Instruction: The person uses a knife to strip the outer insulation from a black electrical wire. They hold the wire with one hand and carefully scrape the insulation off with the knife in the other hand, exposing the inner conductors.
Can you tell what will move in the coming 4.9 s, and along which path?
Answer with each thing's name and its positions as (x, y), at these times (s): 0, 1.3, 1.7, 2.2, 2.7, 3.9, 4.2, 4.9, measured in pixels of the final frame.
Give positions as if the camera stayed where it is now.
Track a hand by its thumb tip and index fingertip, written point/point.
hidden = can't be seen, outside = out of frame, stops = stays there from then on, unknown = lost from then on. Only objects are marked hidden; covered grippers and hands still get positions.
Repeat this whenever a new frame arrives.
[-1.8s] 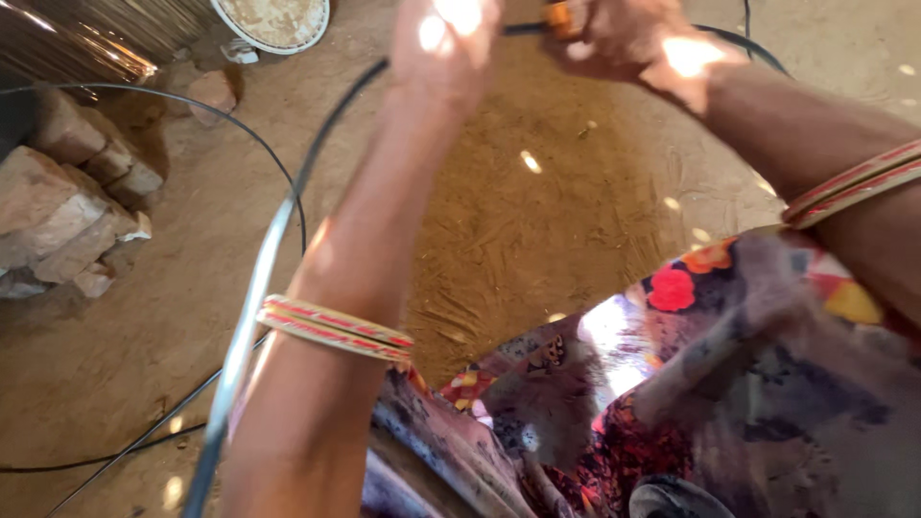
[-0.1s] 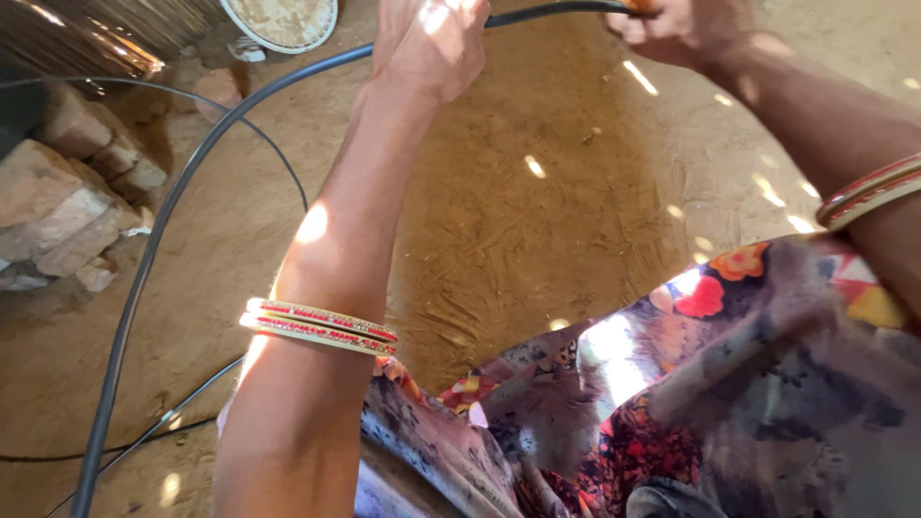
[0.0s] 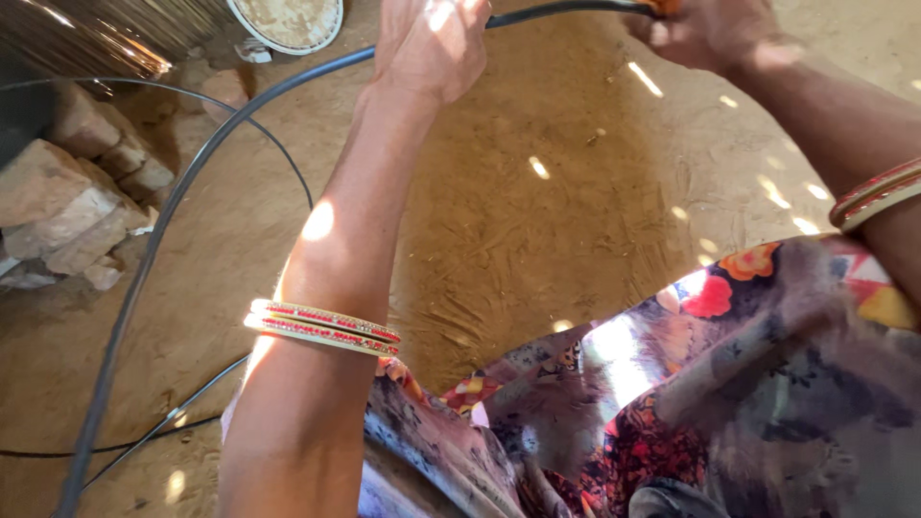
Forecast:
black electrical wire: (247, 109) (289, 153) (304, 246) (559, 35) (559, 39) (299, 247) (301, 247) (551, 47)
orange cloth: (662, 6) (694, 11) (566, 44) (611, 9) (623, 12) (595, 36) (570, 42) (646, 18)
left hand: (471, 17)/(469, 10) (466, 40)/(476, 24) (526, 50)/(521, 54) (507, 50)/(503, 50) (492, 56)/(484, 64) (556, 51)/(552, 58) (556, 48)/(551, 56) (472, 66)/(478, 73)
right hand: (635, 20)/(662, 29) (668, 39)/(687, 44) (576, 62)/(581, 39) (596, 45)/(614, 36) (604, 48)/(630, 31) (583, 67)/(603, 47) (551, 65)/(569, 42) (627, 49)/(647, 27)

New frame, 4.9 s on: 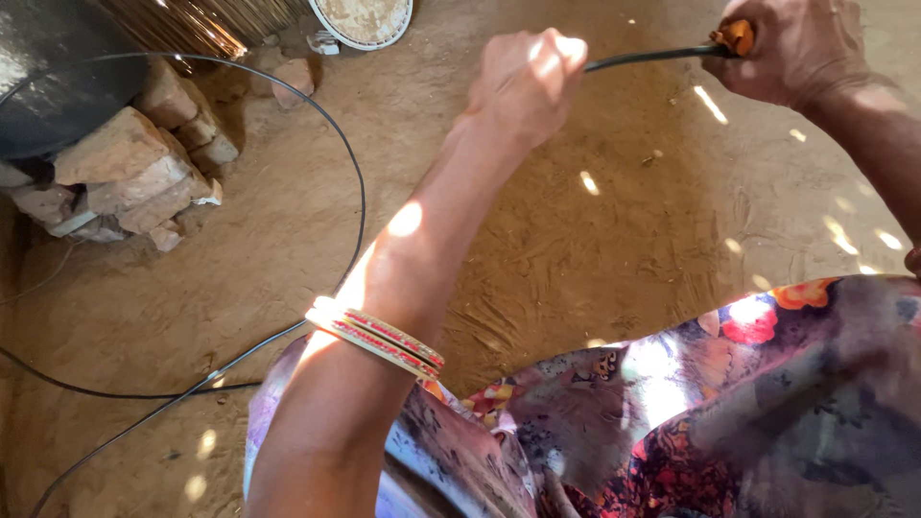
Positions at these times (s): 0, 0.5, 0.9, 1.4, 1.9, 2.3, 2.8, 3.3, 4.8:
black electrical wire: (633, 58) (448, 177) (643, 66) (620, 49) (400, 124) (394, 117) (392, 109) (393, 124) (366, 113)
orange cloth: (735, 37) (628, 65) (697, 39) (744, 28) (622, 47) (726, 31) (662, 32) (629, 35) (682, 34)
left hand: (552, 69)/(556, 77) (598, 76)/(594, 83) (582, 72)/(599, 59) (537, 72)/(544, 79) (592, 41)/(591, 43) (577, 9)/outside (562, 23)/(555, 20) (582, 33)/(586, 37) (517, 22)/(526, 18)
right hand: (710, 67)/(735, 46) (612, 71)/(628, 54) (673, 69)/(696, 43) (713, 58)/(726, 33) (600, 61)/(611, 50) (692, 57)/(704, 58) (633, 59)/(645, 45) (598, 67)/(604, 45) (645, 58)/(653, 49)

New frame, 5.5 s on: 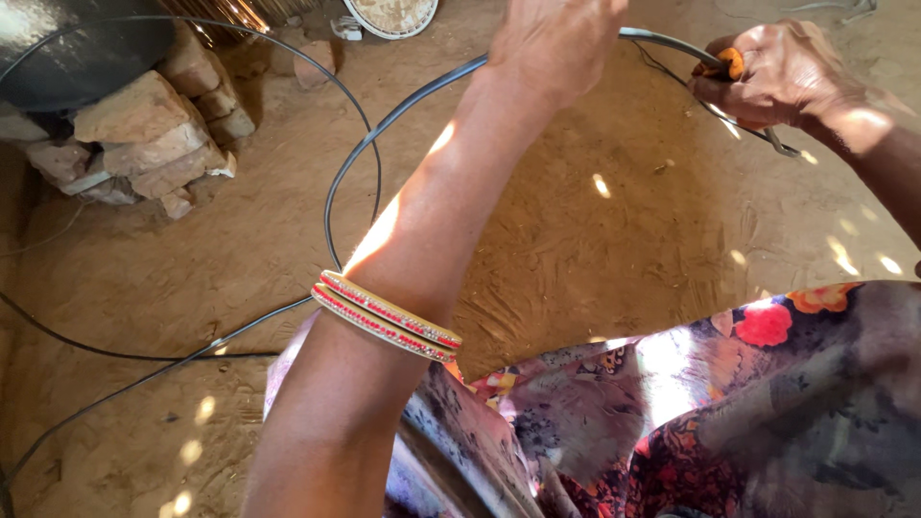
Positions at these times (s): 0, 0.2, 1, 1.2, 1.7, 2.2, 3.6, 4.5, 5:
orange cloth: (730, 63) (726, 59) (718, 65) (716, 65) (715, 70) (712, 77) (706, 84) stops
left hand: (597, 14)/(604, 11) (607, 14)/(611, 16) (609, 26)/(604, 31) (614, 23)/(607, 28) (629, 29)/(618, 31) (614, 31)/(611, 37) (613, 43)/(609, 48) (608, 44)/(614, 38) (605, 47)/(613, 43)
right hand: (699, 89)/(707, 80) (692, 82)/(704, 73) (685, 90)/(697, 78) (688, 88)/(696, 79) (683, 92)/(695, 95) (684, 100)/(701, 101) (685, 110)/(695, 101) stops

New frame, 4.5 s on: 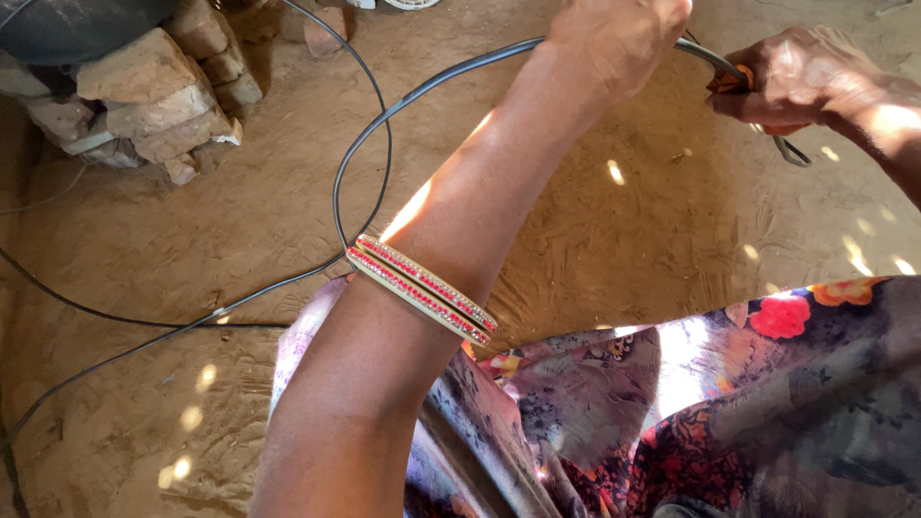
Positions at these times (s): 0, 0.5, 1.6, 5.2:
black electrical wire: (417, 92) (415, 92) (404, 98) (384, 73)
orange cloth: (741, 78) (739, 80) (732, 83) (735, 15)
left hand: (647, 26)/(653, 19) (642, 29)/(651, 24) (652, 41)/(661, 40) outside/(564, 1)
right hand: (719, 105)/(728, 92) (719, 106)/(731, 96) (712, 113)/(713, 92) (681, 49)/(715, 65)

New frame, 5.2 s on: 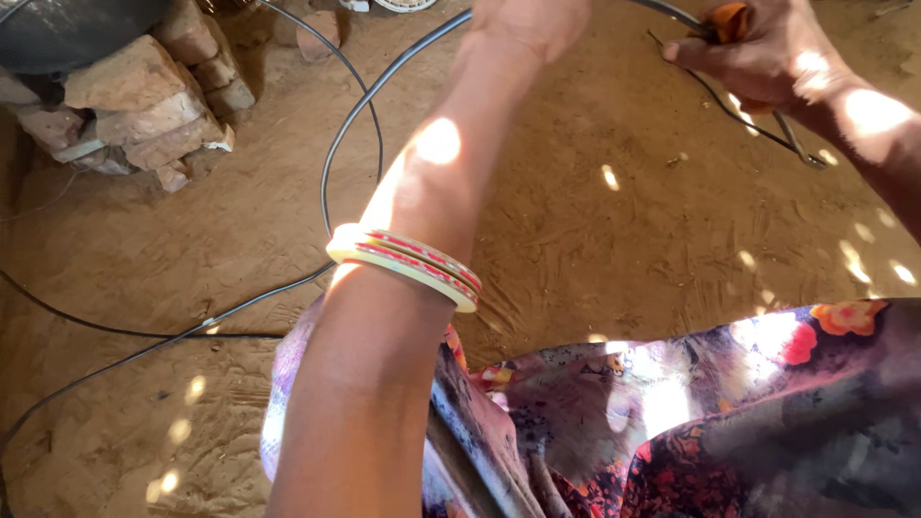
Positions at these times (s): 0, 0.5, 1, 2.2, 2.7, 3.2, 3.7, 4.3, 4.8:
black electrical wire: (386, 76) (383, 96) (410, 91) (344, 46) (278, 28) (327, 25) outside outside outside
orange cloth: (730, 22) (743, 25) (624, 31) (648, 39) (718, 50) (641, 49) (655, 42) (703, 84) (630, 44)
left hand: outside/(563, 7) (529, 17)/(531, 12) (596, 29)/(600, 15) (619, 10)/(612, 5) outside/(517, 6) (583, 20)/(583, 17) (566, 3)/outside outside (607, 36)/(597, 44)
right hand: (677, 55)/(711, 70) (706, 46)/(726, 38) (620, 39)/(642, 41) (607, 63)/(632, 57) (676, 82)/(696, 87) (608, 82)/(634, 90) (616, 70)/(665, 87) (674, 113)/(689, 120) (587, 61)/(621, 62)

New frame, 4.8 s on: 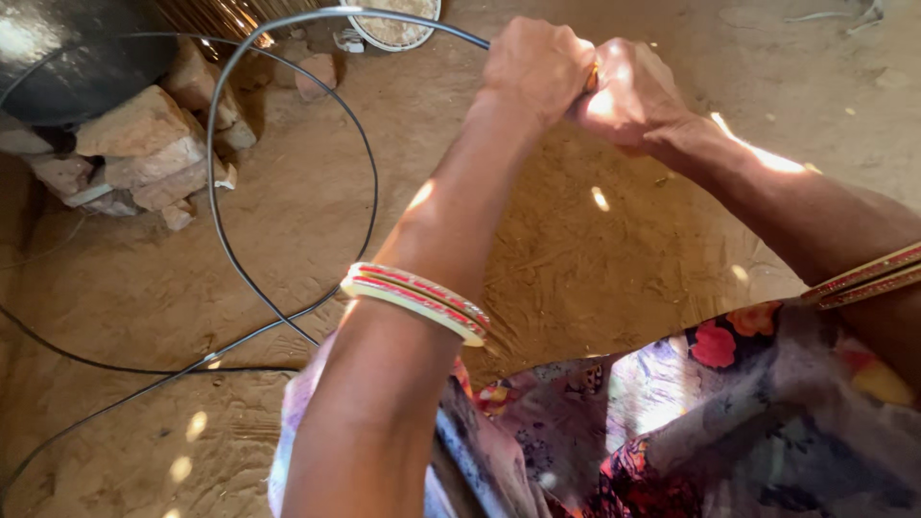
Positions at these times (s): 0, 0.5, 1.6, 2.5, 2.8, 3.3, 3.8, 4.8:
black electrical wire: (252, 37) (206, 29) (241, 7) (277, 7) (263, 18) (314, 43) (304, 24) (343, 79)
orange cloth: (591, 75) (643, 81) (685, 78) (591, 83) (629, 86) (652, 83) (643, 58) (595, 81)
left hand: (571, 67)/(563, 75) (488, 20)/(490, 19) (482, 49)/(477, 48) (553, 65)/(553, 67) (484, 69)/(475, 56) (544, 98)/(550, 83) (522, 60)/(540, 50) (570, 92)/(571, 85)
right hand: (553, 92)/(586, 91) (613, 109)/(635, 110) (662, 109)/(686, 99) (588, 109)/(580, 91) (609, 115)/(643, 112) (645, 99)/(654, 95) (633, 82)/(653, 73) (599, 106)/(590, 92)

